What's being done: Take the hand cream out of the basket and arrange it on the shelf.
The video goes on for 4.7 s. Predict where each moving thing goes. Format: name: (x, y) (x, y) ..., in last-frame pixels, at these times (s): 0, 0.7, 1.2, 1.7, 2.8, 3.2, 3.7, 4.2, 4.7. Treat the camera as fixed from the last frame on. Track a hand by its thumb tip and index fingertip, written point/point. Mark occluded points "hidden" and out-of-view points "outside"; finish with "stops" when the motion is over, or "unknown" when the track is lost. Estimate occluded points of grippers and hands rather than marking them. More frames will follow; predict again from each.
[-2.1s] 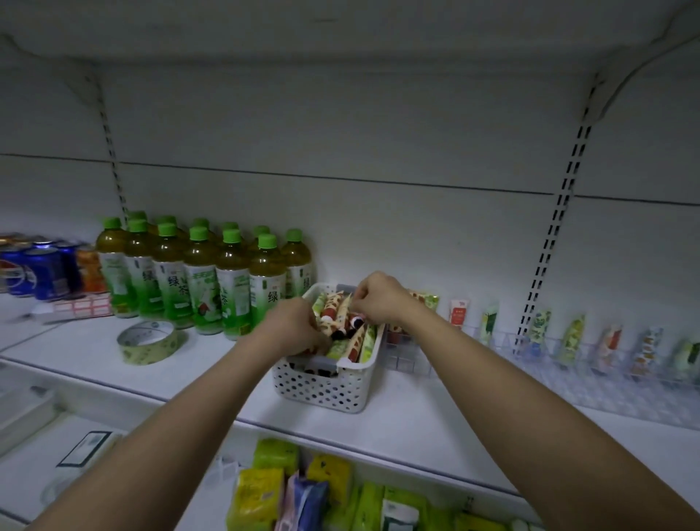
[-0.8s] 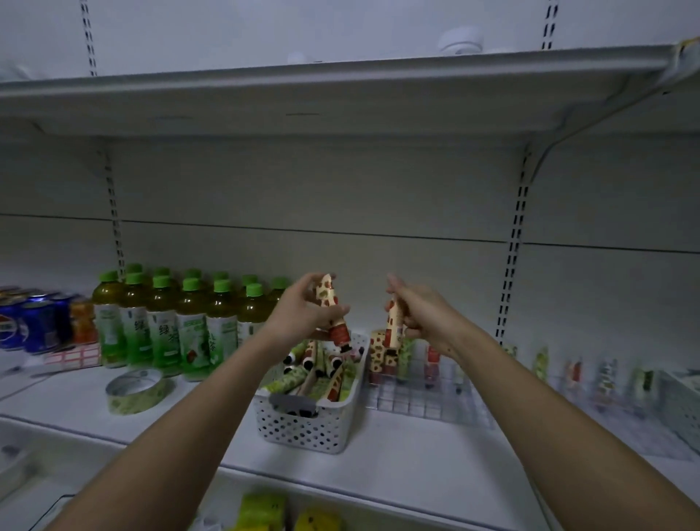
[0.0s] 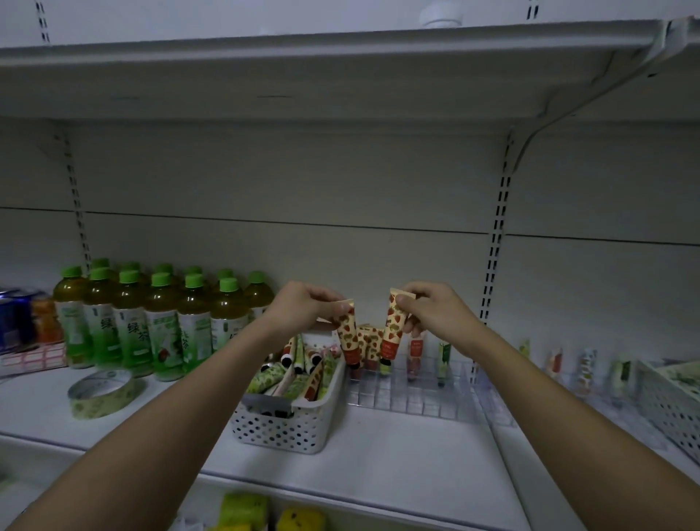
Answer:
cream and red patterned hand cream tube: (349, 334) (357, 349) (358, 360) stops
cream and red patterned hand cream tube: (394, 325) (398, 334) (386, 334) (379, 339) (369, 359) stops
cream and red patterned hand cream tube: hidden hidden hidden hidden hidden (286, 350) (290, 330) (295, 310) (322, 303)
cream and red patterned hand cream tube: hidden hidden hidden hidden hidden hidden hidden (323, 307) (369, 293)
left hand: (349, 307)/(349, 308) (354, 324)/(353, 322) (358, 335)/(362, 332) (362, 343)/(357, 329) (302, 332)/(306, 314) (282, 347)/(282, 339) (289, 348)/(284, 342) (292, 321)/(298, 317) (338, 331)/(325, 306)
right hand: (399, 297)/(394, 302) (405, 315)/(400, 312) (393, 317)/(388, 315) (382, 318)/(380, 317) (362, 313)/(359, 308) (316, 336)/(315, 337) (305, 359)/(316, 352) (319, 315)/(318, 319) (355, 287)/(352, 293)

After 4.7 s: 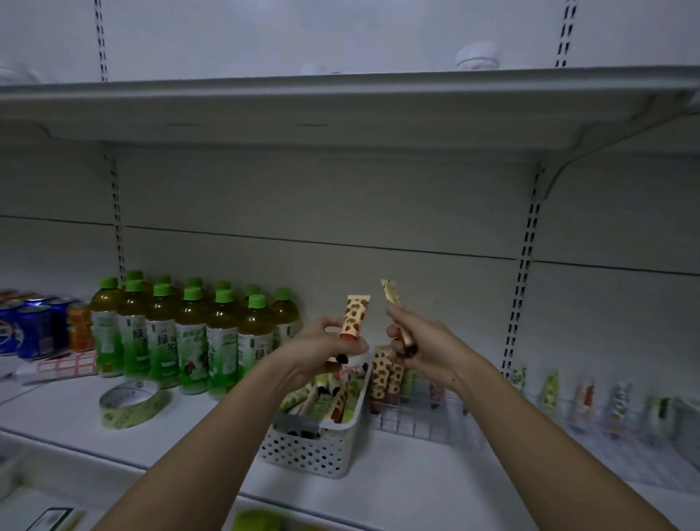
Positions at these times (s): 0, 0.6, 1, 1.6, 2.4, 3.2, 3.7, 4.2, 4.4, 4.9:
cream and red patterned hand cream tube: (352, 323) (366, 321) (379, 342) (375, 375) (378, 382) (378, 388) (380, 395) stops
cream and red patterned hand cream tube: (398, 315) (431, 326) (426, 344) (412, 366) (394, 381) (392, 393) stops
left hand: (368, 353)/(354, 326) (368, 311)/(374, 315) (376, 330)/(374, 316) (368, 347)/(371, 344) (380, 354)/(380, 349) (380, 364)/(384, 358) (385, 369)/(383, 355) (320, 373)/(321, 366) (338, 393)/(337, 387) (340, 391)/(336, 387)
right hand: (386, 308)/(382, 314) (433, 318)/(417, 314) (431, 320)/(430, 315) (422, 343)/(416, 341) (396, 370)/(391, 361) (393, 478)/(386, 445) (394, 478)/(386, 446) (385, 392)/(378, 391) (370, 364)/(363, 365) (373, 356)/(365, 361)

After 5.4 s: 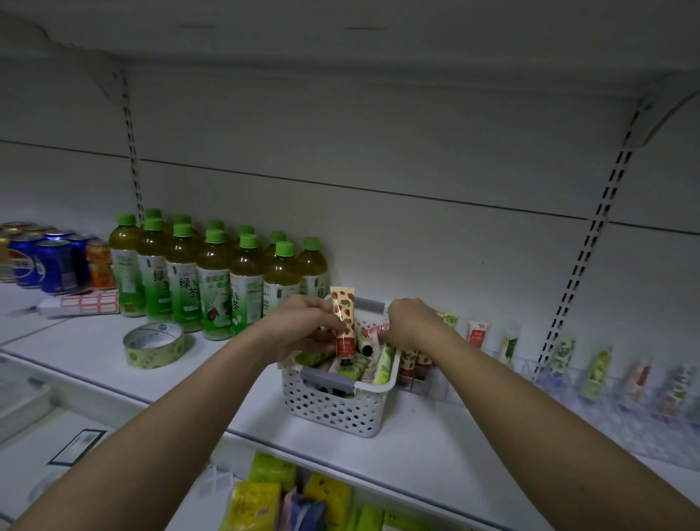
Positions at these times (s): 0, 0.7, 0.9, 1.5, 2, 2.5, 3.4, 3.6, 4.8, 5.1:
cream and red patterned hand cream tube: (345, 323) (331, 311) (342, 308) (411, 311) (436, 343) (433, 351) (430, 357) stops
green patterned hand cream tube: (384, 363) (372, 358) (374, 337) (467, 299) (493, 321) (484, 327) (478, 321) (468, 322) (460, 339) (460, 339)
green patterned hand cream tube: hidden hidden hidden hidden hidden hidden (319, 354) (319, 354) (319, 354) (319, 339)
left hand: (343, 329)/(343, 322) (329, 302)/(331, 304) (331, 300)/(332, 286) (408, 285)/(406, 281) (433, 318)/(431, 316) (433, 322)/(433, 318) (429, 349)/(400, 325) (421, 364)/(400, 337) (414, 342)/(403, 332) (344, 324)/(345, 304)
right hand: (381, 329)/(393, 326) (352, 337)/(347, 323) (369, 309)/(370, 310) (480, 268)/(477, 275) (506, 296)/(500, 294) (497, 305)/(492, 303) (484, 300)/(479, 299) (472, 301)/(468, 300) (450, 299)/(446, 292) (408, 300)/(402, 292)

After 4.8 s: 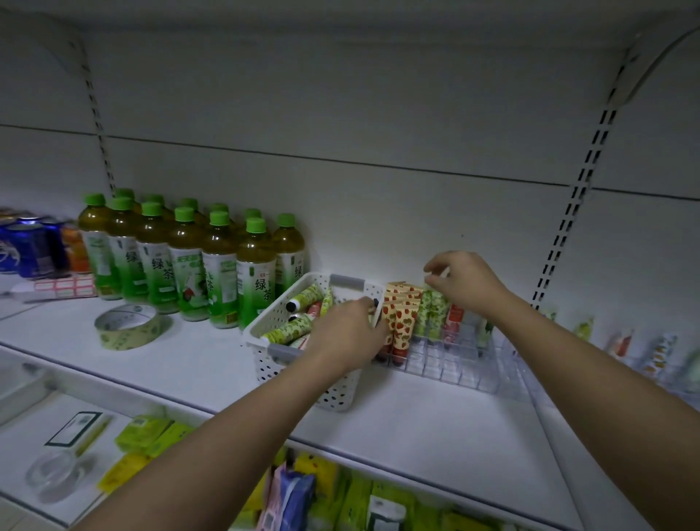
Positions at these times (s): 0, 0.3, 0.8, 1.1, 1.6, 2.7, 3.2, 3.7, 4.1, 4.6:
green patterned hand cream tube: (289, 331) (288, 315) (287, 291) (287, 276) (280, 271) (309, 256) (421, 279) (438, 289) (430, 296) (425, 306)
green patterned hand cream tube: (305, 298) (305, 298) (305, 298) hidden hidden (397, 251) (475, 279) (477, 302) (466, 302) (457, 301)
left hand: (387, 317)/(377, 308) (315, 300)/(318, 280) (293, 316)/(296, 314) (300, 282)/(290, 275) (294, 279)/(273, 264) (329, 257)/(297, 218) (429, 264)/(408, 253) (430, 266)/(430, 260) (433, 269)/(431, 267) (430, 280)/(428, 275)
right hand: (427, 273)/(424, 266) (380, 274)/(375, 267) (347, 290)/(343, 288) (337, 296)/(333, 300) (309, 285)/(313, 292) (386, 242)/(392, 246) (468, 263)/(474, 266) (486, 278)/(484, 280) (476, 280)/(473, 280) (467, 281)/(463, 280)

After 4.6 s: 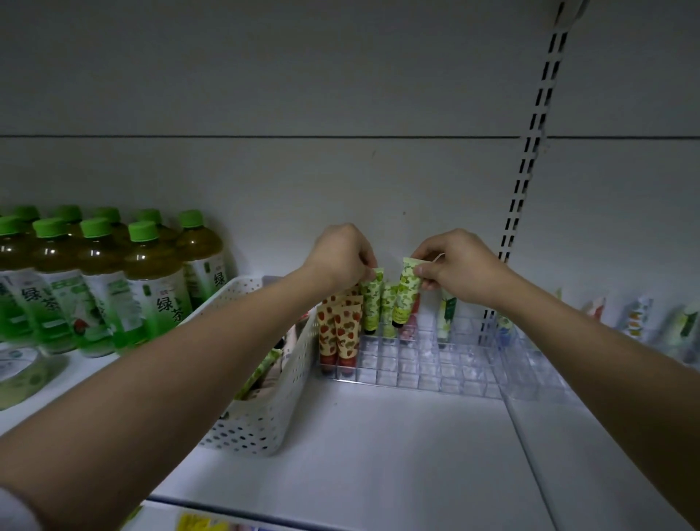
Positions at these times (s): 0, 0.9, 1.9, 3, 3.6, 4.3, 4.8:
green patterned hand cream tube: (372, 301) (371, 315) stops
green patterned hand cream tube: (406, 292) (391, 309) (389, 317) stops
green patterned hand cream tube: hidden hidden hidden hidden (204, 250) (196, 240) (252, 242)
green patterned hand cream tube: hidden hidden hidden hidden (259, 272) (252, 251) (335, 246)
left hand: (373, 271)/(371, 264) (333, 317)/(321, 287) (269, 306)/(277, 285) (254, 303)/(251, 308) (207, 240)/(169, 217) (213, 226)/(191, 219) (244, 200)/(249, 204)
right hand: (416, 266)/(410, 266) (393, 286)/(389, 285) (383, 271)/(383, 257) (265, 333)/(272, 330) (266, 291)/(272, 280) (250, 273)/(265, 262) (318, 235)/(314, 210)

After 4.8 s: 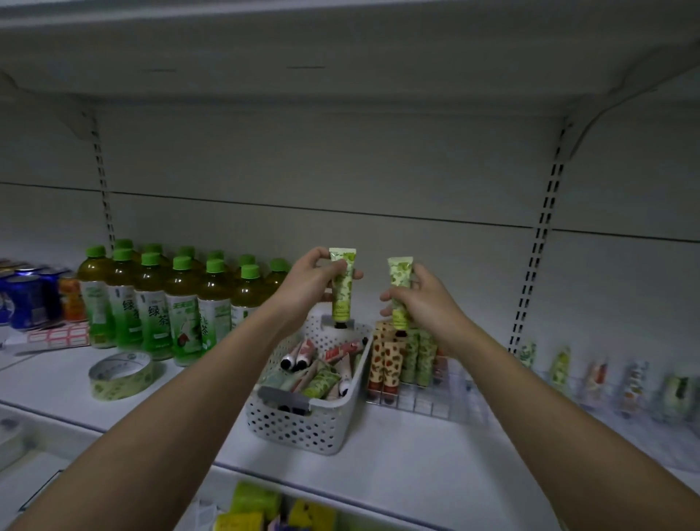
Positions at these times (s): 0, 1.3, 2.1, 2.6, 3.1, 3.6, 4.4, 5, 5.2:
green patterned hand cream tube: (342, 287) (419, 342) (412, 357) (412, 363) (410, 369) stops
green patterned hand cream tube: (400, 294) (454, 342) (442, 350) (435, 354) (428, 365) (425, 373) stops
green patterned hand cream tube: (320, 384) (320, 384) hidden hidden hidden hidden hidden (299, 312) (290, 311)
left hand: (342, 259)/(344, 261) (415, 310)/(415, 309) (413, 327)/(418, 325) (422, 329)/(419, 319) (378, 368)/(360, 343) (357, 345)/(360, 337) (332, 382)/(326, 368) (305, 322)/(296, 305) (296, 318)/(283, 305)
right hand: (388, 285)/(386, 268) (464, 317)/(460, 318) (451, 327)/(449, 328) (446, 325)/(442, 327) (434, 342)/(430, 346) (432, 338)/(428, 334) (360, 324)/(353, 329) (355, 316)/(347, 322) (347, 337)/(349, 341)

